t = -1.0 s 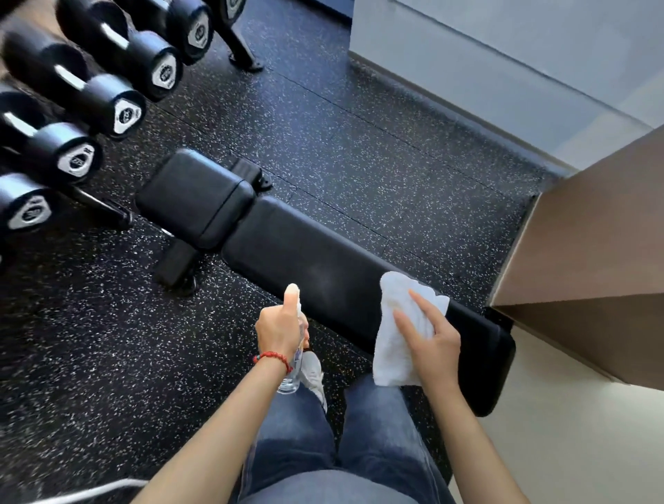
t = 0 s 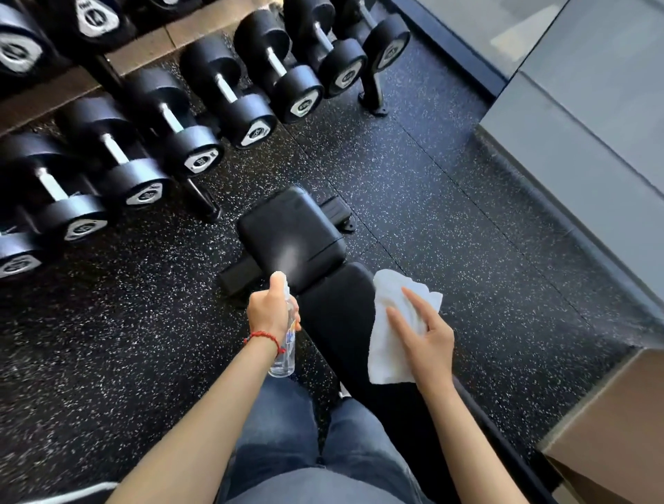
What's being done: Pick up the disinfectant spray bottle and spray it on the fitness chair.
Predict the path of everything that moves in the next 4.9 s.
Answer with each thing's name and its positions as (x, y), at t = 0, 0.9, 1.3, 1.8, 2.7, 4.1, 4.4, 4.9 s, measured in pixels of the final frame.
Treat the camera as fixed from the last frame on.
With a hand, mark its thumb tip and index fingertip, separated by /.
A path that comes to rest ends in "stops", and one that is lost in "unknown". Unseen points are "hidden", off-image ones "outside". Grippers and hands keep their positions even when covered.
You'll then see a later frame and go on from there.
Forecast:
clear spray bottle: (283, 333) (126, 240) (69, 260) outside outside outside outside outside
white cleaning cloth: (397, 325) (217, 209) (145, 187) outside outside outside outside outside
left hand: (284, 275)/(296, 306) (115, 190)/(135, 221) (28, 216)/(78, 238) outside outside outside outside outside
right hand: (387, 310)/(398, 290) (202, 198)/(213, 180) (125, 182)/(122, 162) outside outside outside outside outside

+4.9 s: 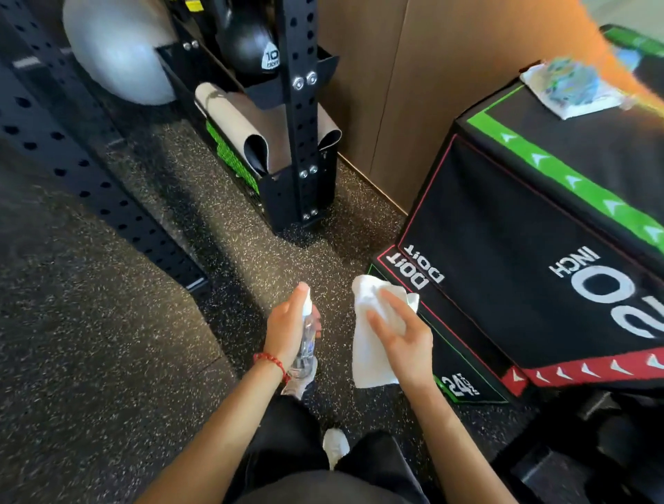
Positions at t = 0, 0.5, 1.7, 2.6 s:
clear spray bottle: (306, 336) (343, 221) (555, 72) (549, 80)
white cleaning cloth: (379, 330) (401, 245) (566, 147) (562, 153)
left hand: (303, 283)/(319, 319) (358, 179)/(357, 218) (582, 27)/(568, 76) (572, 45)/(560, 86)
right hand: (370, 308)/(380, 290) (402, 225)/(418, 218) (580, 123)/(595, 121) (563, 137)/(587, 136)

